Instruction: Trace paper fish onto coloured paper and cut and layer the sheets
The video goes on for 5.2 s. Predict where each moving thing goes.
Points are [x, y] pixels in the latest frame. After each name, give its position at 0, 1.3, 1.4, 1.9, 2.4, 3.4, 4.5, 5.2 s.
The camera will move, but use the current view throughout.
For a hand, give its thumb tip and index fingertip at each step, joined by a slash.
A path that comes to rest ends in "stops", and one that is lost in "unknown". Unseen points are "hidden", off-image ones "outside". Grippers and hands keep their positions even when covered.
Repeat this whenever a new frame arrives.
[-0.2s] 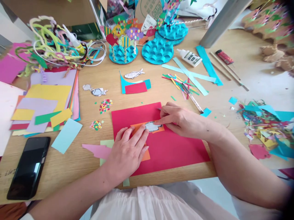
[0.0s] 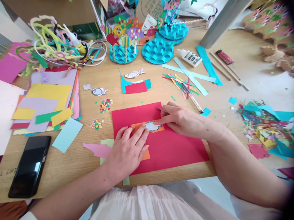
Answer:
translucent pen with black ends: [194, 100] [194, 100] [189, 88] [199, 93] [175, 87] [140, 112] stops
left hand: [145, 144]/[149, 130] [165, 144]/[156, 138] [166, 145]/[156, 139] [168, 146]/[160, 127] [170, 146]/[157, 128] [170, 148]/[159, 135] stops
right hand: [165, 120]/[154, 128] [187, 94]/[186, 85] [188, 93]/[189, 84] [202, 84]/[195, 74] [176, 90]/[168, 92] [144, 116]/[145, 120] stops

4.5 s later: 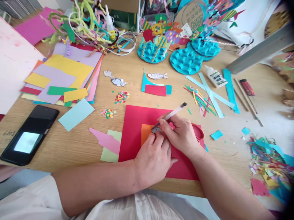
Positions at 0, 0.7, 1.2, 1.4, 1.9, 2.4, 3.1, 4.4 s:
translucent pen with black ends: [170, 115] [171, 114] [172, 113] [172, 114] [174, 113] [174, 112] [176, 112] [182, 114]
left hand: [176, 158]/[168, 141] [176, 157]/[167, 141] [176, 155]/[167, 140] [176, 156]/[168, 139] [175, 155]/[167, 139] [175, 154]/[167, 139] [174, 155]/[167, 137] [174, 154]/[168, 134]
right hand: [161, 121]/[160, 124] [162, 119]/[162, 123] [165, 118]/[165, 123] [165, 118]/[165, 123] [166, 118]/[167, 122] [167, 119]/[166, 122] [168, 118]/[169, 122] [172, 120]/[171, 123]

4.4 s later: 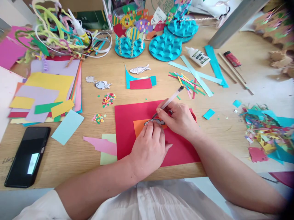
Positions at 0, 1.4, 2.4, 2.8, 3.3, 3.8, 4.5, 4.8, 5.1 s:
translucent pen with black ends: [168, 103] [172, 101] [173, 101] [173, 101] [177, 103] [180, 106] stops
right hand: [160, 111]/[159, 114] [164, 111]/[163, 113] [166, 110]/[166, 113] [165, 111]/[165, 112] [167, 114]/[167, 115] [168, 113]/[168, 116] stops

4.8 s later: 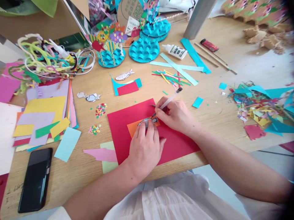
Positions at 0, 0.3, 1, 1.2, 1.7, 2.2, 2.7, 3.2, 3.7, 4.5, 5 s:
translucent pen with black ends: [167, 102] [167, 102] [167, 102] [167, 103] [169, 101] [170, 100] [173, 104] [179, 111] [179, 112] [180, 119] [180, 120]
left hand: [162, 138]/[154, 124] [162, 138]/[154, 124] [162, 137]/[155, 123] [162, 136]/[156, 122] [162, 135]/[156, 121] [162, 136]/[156, 121] [162, 135]/[156, 122] [158, 133]/[156, 123] [157, 132]/[156, 123] [149, 128]/[154, 124] [147, 127]/[154, 123]
right hand: [158, 111]/[158, 114] [158, 111]/[158, 114] [158, 112]/[159, 115] [159, 114]/[158, 115] [160, 112]/[160, 112] [162, 110]/[162, 111] [163, 113]/[163, 114] [164, 115]/[166, 117] [166, 116]/[168, 118] [165, 119]/[167, 122] [164, 121]/[167, 124]

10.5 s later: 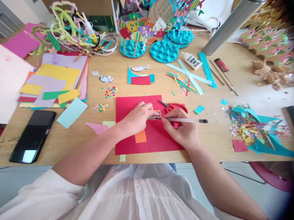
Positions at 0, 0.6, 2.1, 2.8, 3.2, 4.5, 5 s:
translucent pen with black ends: [182, 120] [169, 125] [165, 135] [169, 133] [170, 133] [173, 130] [175, 130]
left hand: [143, 115]/[158, 116] [143, 115]/[157, 117] [150, 115]/[157, 120] [150, 115]/[157, 119] [150, 115]/[157, 118] [152, 115]/[157, 119] [154, 115]/[158, 118]
right hand: [164, 119]/[165, 120] [157, 123]/[153, 123] [157, 127]/[153, 128] [159, 125]/[155, 126] [159, 125]/[156, 126] [163, 124]/[159, 124] [163, 125]/[161, 124]

